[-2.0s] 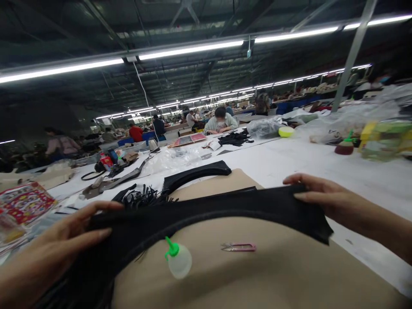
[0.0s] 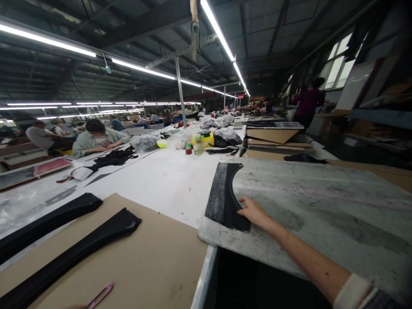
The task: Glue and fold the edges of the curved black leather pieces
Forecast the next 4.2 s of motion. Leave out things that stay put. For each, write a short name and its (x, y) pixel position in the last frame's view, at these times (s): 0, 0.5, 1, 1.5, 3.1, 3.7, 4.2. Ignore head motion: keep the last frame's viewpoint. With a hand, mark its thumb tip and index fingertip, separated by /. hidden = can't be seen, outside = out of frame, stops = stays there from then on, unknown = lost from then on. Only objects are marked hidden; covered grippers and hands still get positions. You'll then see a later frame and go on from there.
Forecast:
curved black leather piece: (223, 191) (225, 189) (227, 186) (228, 192) (210, 254) outside hidden
right hand: (239, 211)/(239, 203) (235, 205)/(234, 207) (235, 200)/(227, 201) (228, 184)/(233, 187) outside outside outside

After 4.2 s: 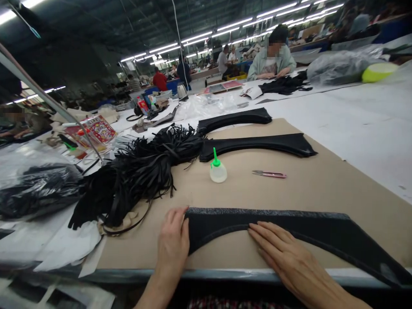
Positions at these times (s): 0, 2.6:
curved black leather piece: (270, 220) (246, 216)
left hand: (190, 222)/(193, 210) (185, 214)/(181, 219)
right hand: (266, 249)/(248, 232) (206, 221)/(202, 221)

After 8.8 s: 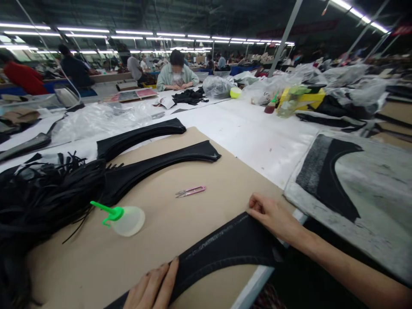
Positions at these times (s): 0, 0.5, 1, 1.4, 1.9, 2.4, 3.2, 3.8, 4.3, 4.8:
curved black leather piece: (201, 257) (191, 261) (196, 261) (199, 258) (201, 258) (198, 259) (191, 264) (194, 262) stops
thin black strip: (196, 245) (184, 253) (188, 250) (187, 249) (191, 246) (190, 247) (183, 253) stops
right hand: (250, 208)/(252, 210) (249, 208)/(251, 212) (223, 244)/(201, 239) (229, 249)/(202, 242) (235, 247)/(207, 238) (184, 277)/(154, 278) (149, 277)/(144, 289) (149, 278)/(144, 290) (145, 278)/(143, 291) (142, 280)/(142, 293)

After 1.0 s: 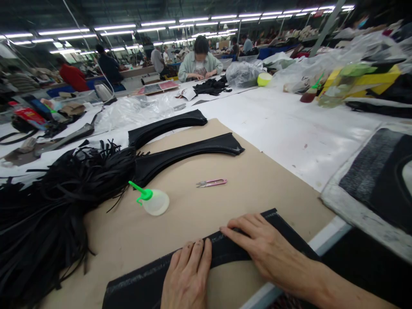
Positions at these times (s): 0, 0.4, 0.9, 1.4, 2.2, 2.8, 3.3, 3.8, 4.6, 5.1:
left hand: (194, 266)/(209, 242) (199, 262)/(214, 237) (209, 259)/(214, 235) (149, 286)/(163, 261) (151, 298)/(163, 267) (150, 296)/(163, 266) (150, 297)/(165, 267) (151, 297)/(164, 265) (150, 298)/(163, 264) (133, 296)/(145, 269)
right hand: (246, 238)/(223, 230) (251, 244)/(224, 233) (259, 243)/(229, 230) (206, 260)/(179, 255) (174, 253)/(170, 262) (174, 254)/(170, 263) (171, 253)/(169, 264) (169, 254)/(169, 265) (166, 260)/(169, 267) (171, 260)/(166, 265)

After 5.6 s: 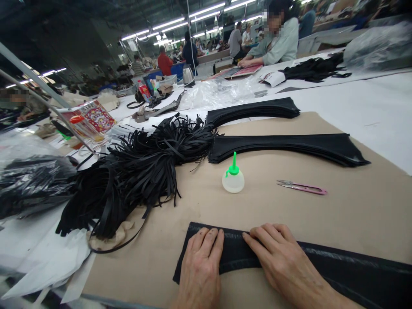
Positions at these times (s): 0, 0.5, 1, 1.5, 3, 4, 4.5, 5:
curved black leather piece: (306, 257) (292, 255) (292, 256) (300, 258) (296, 259) (296, 261) (298, 260) (300, 259)
thin black strip: (301, 242) (290, 241) (290, 242) (298, 243) (295, 244) (295, 244) (298, 245) (302, 246)
left hand: (211, 252)/(224, 232) (205, 246)/(216, 227) (170, 230)/(183, 220) (189, 227)/(195, 227) (189, 224)/(196, 230) (181, 230)/(192, 225) (193, 241)/(206, 231) (194, 242)/(210, 230)
right hand: (261, 245)/(244, 240) (242, 245)/(223, 232) (240, 245)/(223, 233) (245, 246)/(224, 232) (218, 229)/(213, 234) (216, 240)/(213, 240) (218, 240)/(214, 239) (239, 244)/(232, 240)

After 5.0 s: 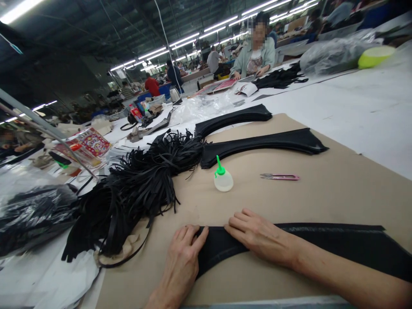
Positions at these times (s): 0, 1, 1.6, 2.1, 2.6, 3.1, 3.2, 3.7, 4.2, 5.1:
curved black leather piece: (283, 235) (286, 235) (276, 236) (279, 238) (272, 237) (275, 237) (275, 237) (284, 239) (290, 238) (311, 241)
left hand: (196, 241)/(209, 228) (200, 239)/(213, 226) (222, 243)/(237, 227) (219, 240)/(236, 229) (241, 242)/(254, 228) (241, 241)/(259, 228) (240, 241)/(259, 228) (264, 239)/(277, 226) (263, 241)/(285, 226) (294, 234)/(309, 222)
right hand: (234, 234)/(228, 232) (235, 235)/(231, 232) (259, 229)/(261, 234) (263, 235)/(259, 233) (269, 230)/(268, 232) (289, 233)/(284, 232) (290, 234)/(284, 232) (292, 232)/(289, 232) (315, 235)/(307, 233) (328, 234)/(319, 232)

